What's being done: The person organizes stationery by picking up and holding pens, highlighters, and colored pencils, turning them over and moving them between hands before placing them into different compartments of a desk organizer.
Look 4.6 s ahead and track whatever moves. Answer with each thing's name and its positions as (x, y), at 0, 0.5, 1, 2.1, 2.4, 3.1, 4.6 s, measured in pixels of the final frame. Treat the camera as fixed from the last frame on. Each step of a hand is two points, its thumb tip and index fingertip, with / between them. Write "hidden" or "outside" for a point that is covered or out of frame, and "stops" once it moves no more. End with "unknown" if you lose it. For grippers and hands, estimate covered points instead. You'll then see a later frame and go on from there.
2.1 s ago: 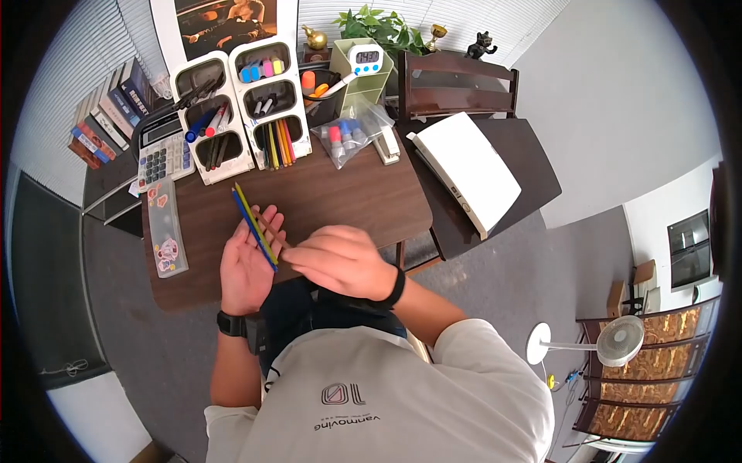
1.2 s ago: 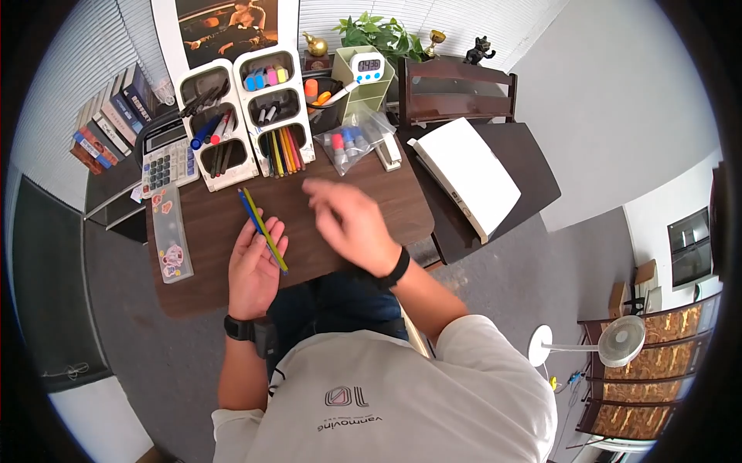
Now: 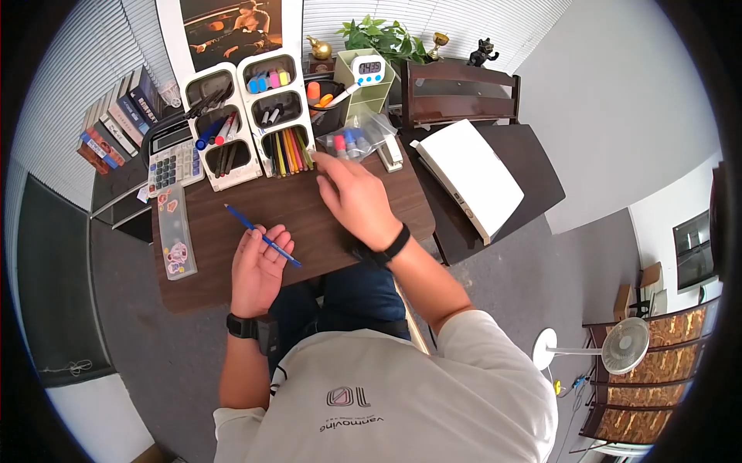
blue colored pencil: (263, 236) (277, 217) hidden (270, 157) stops
white marker with black cap: (265, 116) (265, 116) (265, 116) (285, 227) (284, 228) (294, 223) (310, 205)
white marker with black cap: (275, 115) (275, 115) (275, 115) (288, 224) (290, 223) (348, 204) (336, 193)
left hand: (253, 233)/(262, 228) (249, 228)/(272, 229) (252, 230)/(272, 228) (284, 229)/(286, 206) (295, 225)/(295, 219) (306, 222)/(304, 209) (311, 199)/(314, 185)
right hand: (323, 180)/(318, 162) (310, 251)/(308, 237) (269, 170)/(270, 154) (315, 231)/(308, 221) (313, 236)/(305, 212) (351, 215)/(351, 199) (346, 214)/(345, 193)

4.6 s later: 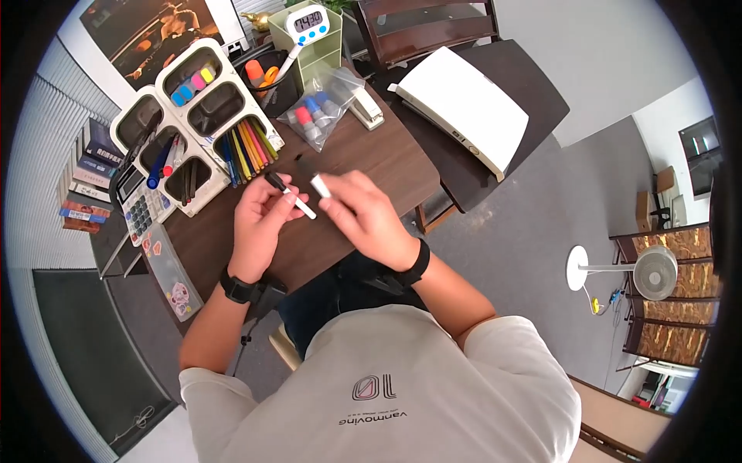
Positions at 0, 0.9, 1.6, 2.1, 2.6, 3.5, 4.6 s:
white marker with black cap: (291, 197) (298, 209) (254, 127) (209, 120) stops
white marker with black cap: (313, 177) (299, 205) (256, 122) (215, 117) stops
blue highlighter: (177, 98) (177, 98) (177, 98) (177, 98) (203, 132) (269, 208) (279, 205)
blue highlighter: (185, 91) (185, 91) (185, 91) (185, 91) (205, 130) (257, 215) (265, 207)
pink highlighter: (197, 81) (197, 81) (197, 81) (197, 81) (211, 127) (251, 222) (256, 213)
yellow highlighter: (206, 75) (206, 75) (206, 75) (206, 75) (214, 127) (244, 233) (248, 220)
left hand: (287, 194)/(287, 175) (275, 204)/(284, 189) (238, 193)/(286, 180) (219, 182)/(258, 174) (223, 183)/(263, 181) (283, 217)/(283, 192) (278, 214)/(282, 181)
right hand: (329, 201)/(321, 179) (316, 230)/(310, 209) (271, 142)/(252, 122) (207, 136)/(192, 116) (195, 100)/(171, 99) (294, 231)/(291, 201) (299, 228)/(296, 206)

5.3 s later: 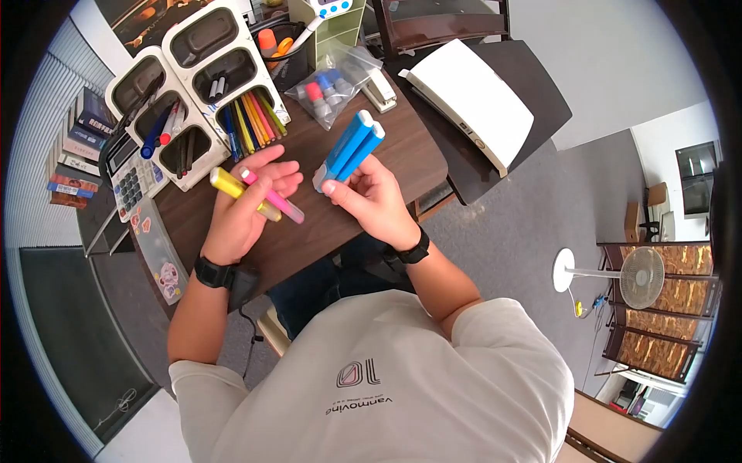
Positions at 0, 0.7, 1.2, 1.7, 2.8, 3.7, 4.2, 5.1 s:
blue highlighter: (357, 155) (297, 188) (285, 181) (292, 180) (194, 55) stops
blue highlighter: (344, 148) (279, 194) (268, 184) (268, 185) (276, 189) (289, 176) (216, 44) (209, 45)
pink highlighter: (272, 196) (264, 200) (255, 191) (252, 192) (257, 197) (259, 202) (266, 207) (252, 196)
yellow highlighter: (245, 193) (254, 208) (245, 199) (246, 200) (258, 199) (257, 206) (266, 206) (256, 211)
left hand: (265, 176)/(277, 149) (298, 208)/(301, 171) (287, 192)/(288, 157) (281, 192)/(286, 161) (284, 195)/(296, 169) (276, 196)/(291, 165) (282, 196)/(302, 185) (253, 193)/(288, 178)
right hand: (327, 184)/(330, 167) (306, 211)/(302, 185) (304, 215)/(306, 188) (319, 203)/(319, 179) (184, 72)/(192, 49) (330, 189)/(329, 158) (206, 60)/(208, 38) (299, 219)/(285, 192)

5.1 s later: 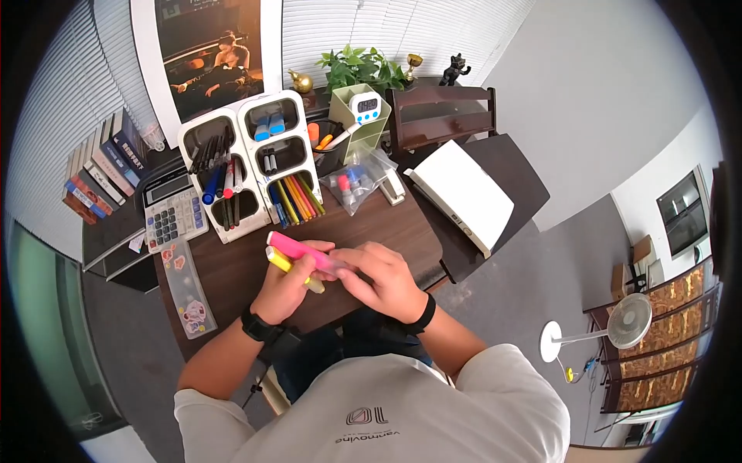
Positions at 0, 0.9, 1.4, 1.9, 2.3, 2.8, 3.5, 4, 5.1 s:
blue colored pencil: (278, 206) (278, 206) (278, 206) (278, 206) (278, 206) (278, 206) (295, 217) hidden hidden
pink highlighter: (306, 253) (289, 123) stops
yellow highlighter: (294, 270) (300, 268) (291, 268) (311, 225) (266, 120) (259, 120) stops
bunch of colored pencils: (297, 199) (297, 199) (297, 199) (297, 199) (297, 199) (297, 199) (301, 217) (290, 270) (296, 243)
left hand: (303, 253)/(329, 247) (306, 247)/(332, 255) (285, 244)/(327, 256) (277, 254)/(337, 252) (302, 239)/(333, 249) (267, 221)/(286, 234) (257, 221)/(276, 236) (322, 265)/(325, 263) (303, 238)/(315, 256)
right hand: (339, 276)/(335, 253) (294, 151)/(295, 120) (302, 220)/(305, 204) (336, 248)/(338, 224) (270, 132)/(262, 109) (333, 188)/(311, 204) (297, 230)/(307, 243) (302, 276)/(296, 256) (328, 275)/(333, 241)

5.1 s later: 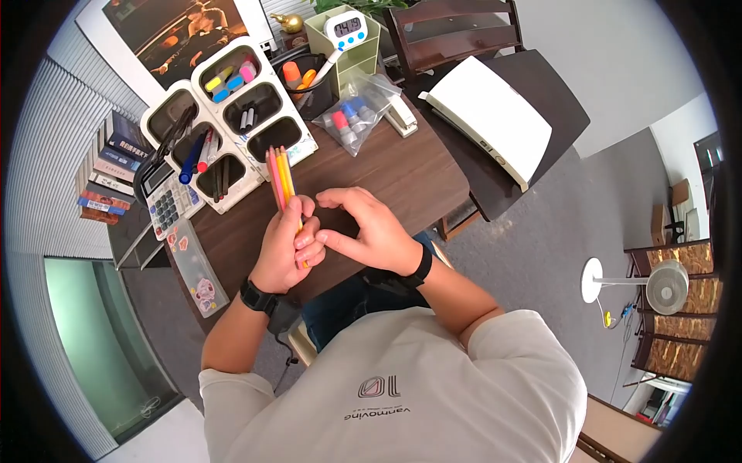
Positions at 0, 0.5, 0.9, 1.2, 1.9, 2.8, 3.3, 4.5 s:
bunch of colored pencils: (288, 203) (290, 201) (317, 211) (328, 213) (333, 216) (336, 222) (342, 227) (295, 218)
left hand: (291, 197)/(308, 215) (294, 196)/(310, 202) (326, 219)/(332, 220) (336, 228)/(340, 226) (333, 219)/(338, 220) (329, 220)/(340, 237) (340, 234)/(344, 249) (279, 194)/(301, 194)
right hand: (324, 236)/(325, 195) (325, 226)/(329, 203) (336, 216)/(330, 196) (342, 207)/(335, 203) (342, 206)/(339, 208) (334, 208)/(336, 195) (332, 212)/(333, 207) (324, 241)/(320, 215)

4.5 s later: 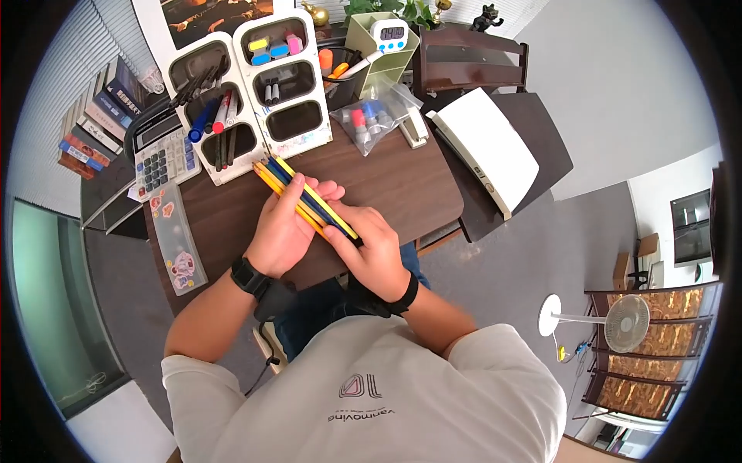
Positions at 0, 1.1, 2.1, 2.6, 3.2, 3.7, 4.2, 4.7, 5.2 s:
blue colored pencil: hidden (306, 199) (307, 202) (306, 203) (302, 199) (295, 192) (381, 171) (291, 136) (290, 138)
olive green colored pencil: hidden hidden (298, 206) (296, 202) (296, 203) (285, 194) (288, 196) (282, 192) (280, 194)
bunch of colored pencils: (306, 203) (298, 204) (298, 210) (294, 208) (293, 206) (286, 199) (288, 200) (279, 197) (278, 198)
light yellow colored pencil: (315, 198) (283, 137) stops
navy colored pencil: (313, 204) (312, 197) (356, 197) (297, 145) stops
left hand: (292, 175)/(315, 181) (292, 183)/(311, 176) (297, 185)/(310, 170) (291, 187)/(309, 166) (289, 188)/(307, 169) (286, 179)/(295, 153) (284, 177)/(296, 152) (276, 175)/(288, 147) (275, 177)/(289, 152)
right hand: (329, 232)/(331, 205) (297, 155)/(291, 141) (382, 213)/(385, 199) (315, 162)/(309, 147) (318, 179)/(316, 158) (333, 224)/(337, 216) (419, 193)/(425, 175) (311, 169)/(307, 148) (313, 184)/(319, 162)

